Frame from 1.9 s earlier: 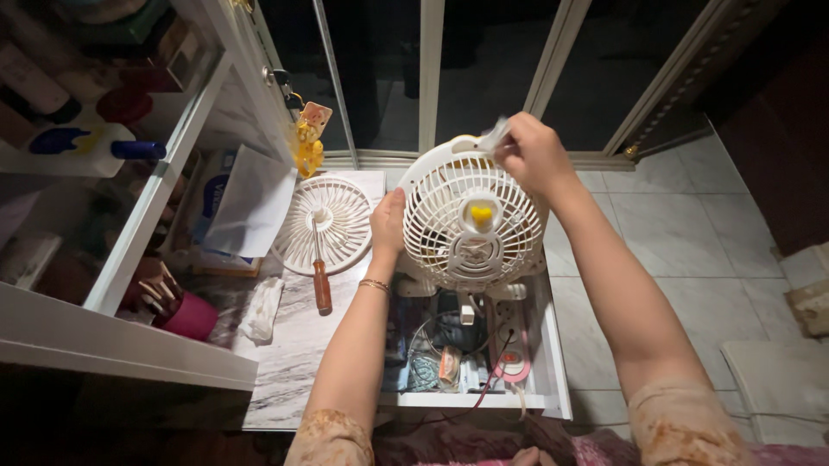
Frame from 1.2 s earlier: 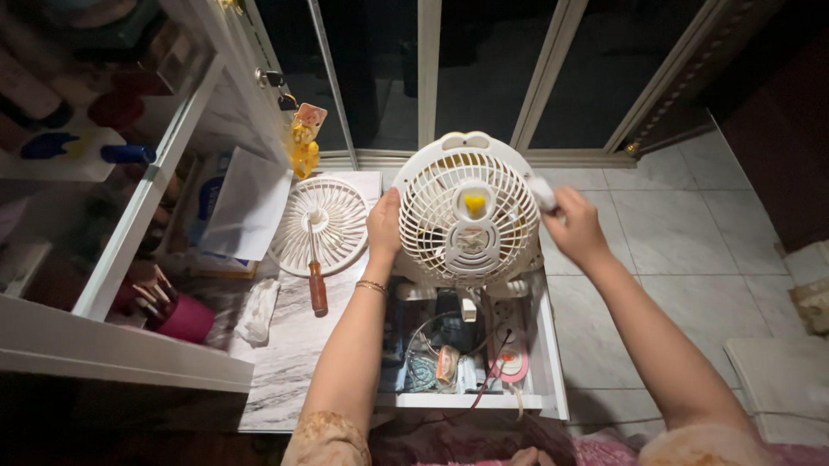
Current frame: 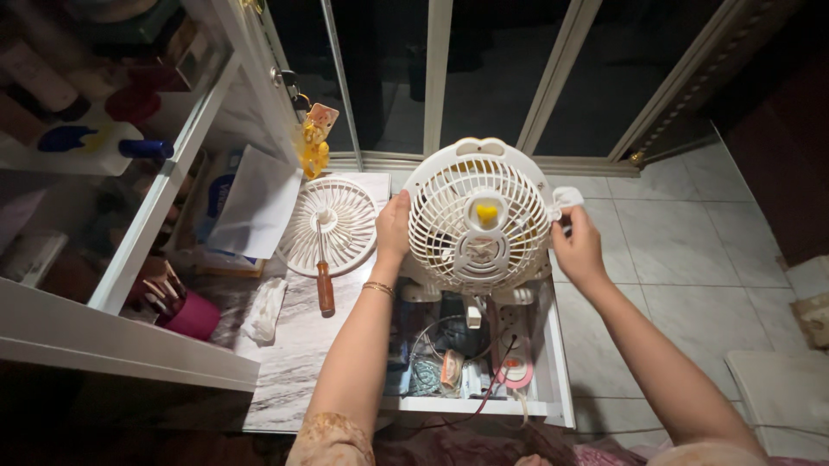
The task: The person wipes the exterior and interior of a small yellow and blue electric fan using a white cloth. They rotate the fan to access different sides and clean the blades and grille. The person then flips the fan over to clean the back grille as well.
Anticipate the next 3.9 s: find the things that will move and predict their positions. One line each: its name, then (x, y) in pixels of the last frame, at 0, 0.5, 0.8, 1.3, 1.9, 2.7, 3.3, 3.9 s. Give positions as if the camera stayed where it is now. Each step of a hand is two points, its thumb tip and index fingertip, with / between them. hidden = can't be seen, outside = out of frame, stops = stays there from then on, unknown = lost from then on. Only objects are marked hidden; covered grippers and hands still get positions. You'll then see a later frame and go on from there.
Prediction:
white cleaning cloth: (565, 202) (521, 140) (537, 159) (525, 155) (554, 199) (546, 188) (542, 195) (494, 240)
right hand: (556, 223)/(560, 215) (530, 159)/(532, 132) (542, 177)/(540, 157) (534, 164)/(523, 155) (554, 211)/(544, 191) (545, 221)/(548, 196) (543, 220)/(544, 219) (497, 269)/(504, 236)

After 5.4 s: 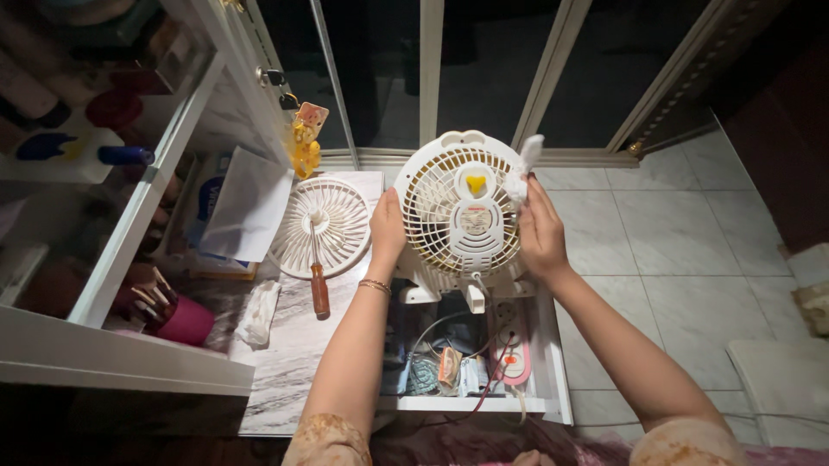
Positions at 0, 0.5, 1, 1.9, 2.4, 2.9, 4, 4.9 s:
small white electric fan: (466, 214) (465, 214) (464, 216) (465, 218) (468, 219) (469, 218) (463, 217) (469, 236)
white cleaning cloth: (523, 168) (542, 182) (544, 194) (544, 209) (448, 184) (441, 197) (482, 205) (441, 141)
right hand: (527, 207)/(524, 179) (537, 204)/(524, 201) (536, 220)/(525, 209) (521, 243)/(524, 224) (428, 244)/(446, 187) (443, 224)/(450, 185) (502, 218)/(496, 204) (459, 162)/(453, 151)

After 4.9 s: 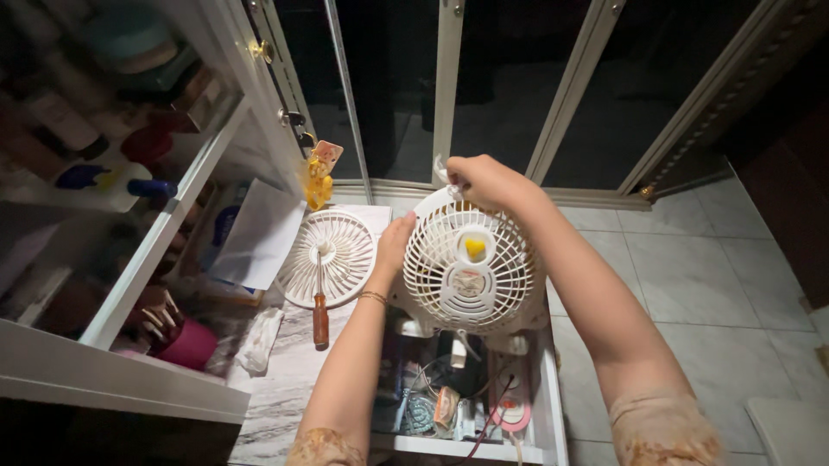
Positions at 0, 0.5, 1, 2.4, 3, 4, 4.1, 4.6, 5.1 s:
white cleaning cloth: (444, 173) (469, 187) (477, 183) hidden (446, 184) (408, 219) (404, 203) (425, 199) (455, 195)
left hand: (409, 214)/(414, 230) (413, 214)/(413, 238) (410, 217)/(414, 227) (413, 217)/(416, 233) (402, 218)/(412, 232) (404, 220)/(398, 209) (410, 220)/(406, 207) (418, 212)/(416, 212) (452, 199)/(454, 185)
right hand: (461, 193)/(456, 182) (479, 192)/(485, 188) (485, 193)/(491, 185) (526, 200)/(509, 212) (442, 191)/(451, 193) (412, 228)/(414, 201) (408, 224)/(403, 184) (515, 207)/(505, 214) (527, 213)/(515, 218)

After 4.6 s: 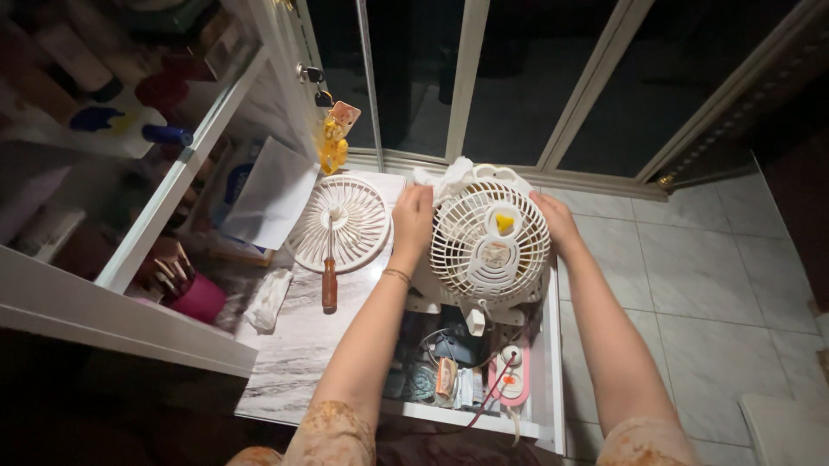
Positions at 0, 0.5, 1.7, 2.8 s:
white cleaning cloth: (443, 177) (474, 176) (478, 170) (466, 165)
left hand: (435, 190)/(432, 191) (470, 180)/(474, 165) (486, 178)/(479, 177) (462, 184)/(464, 178)

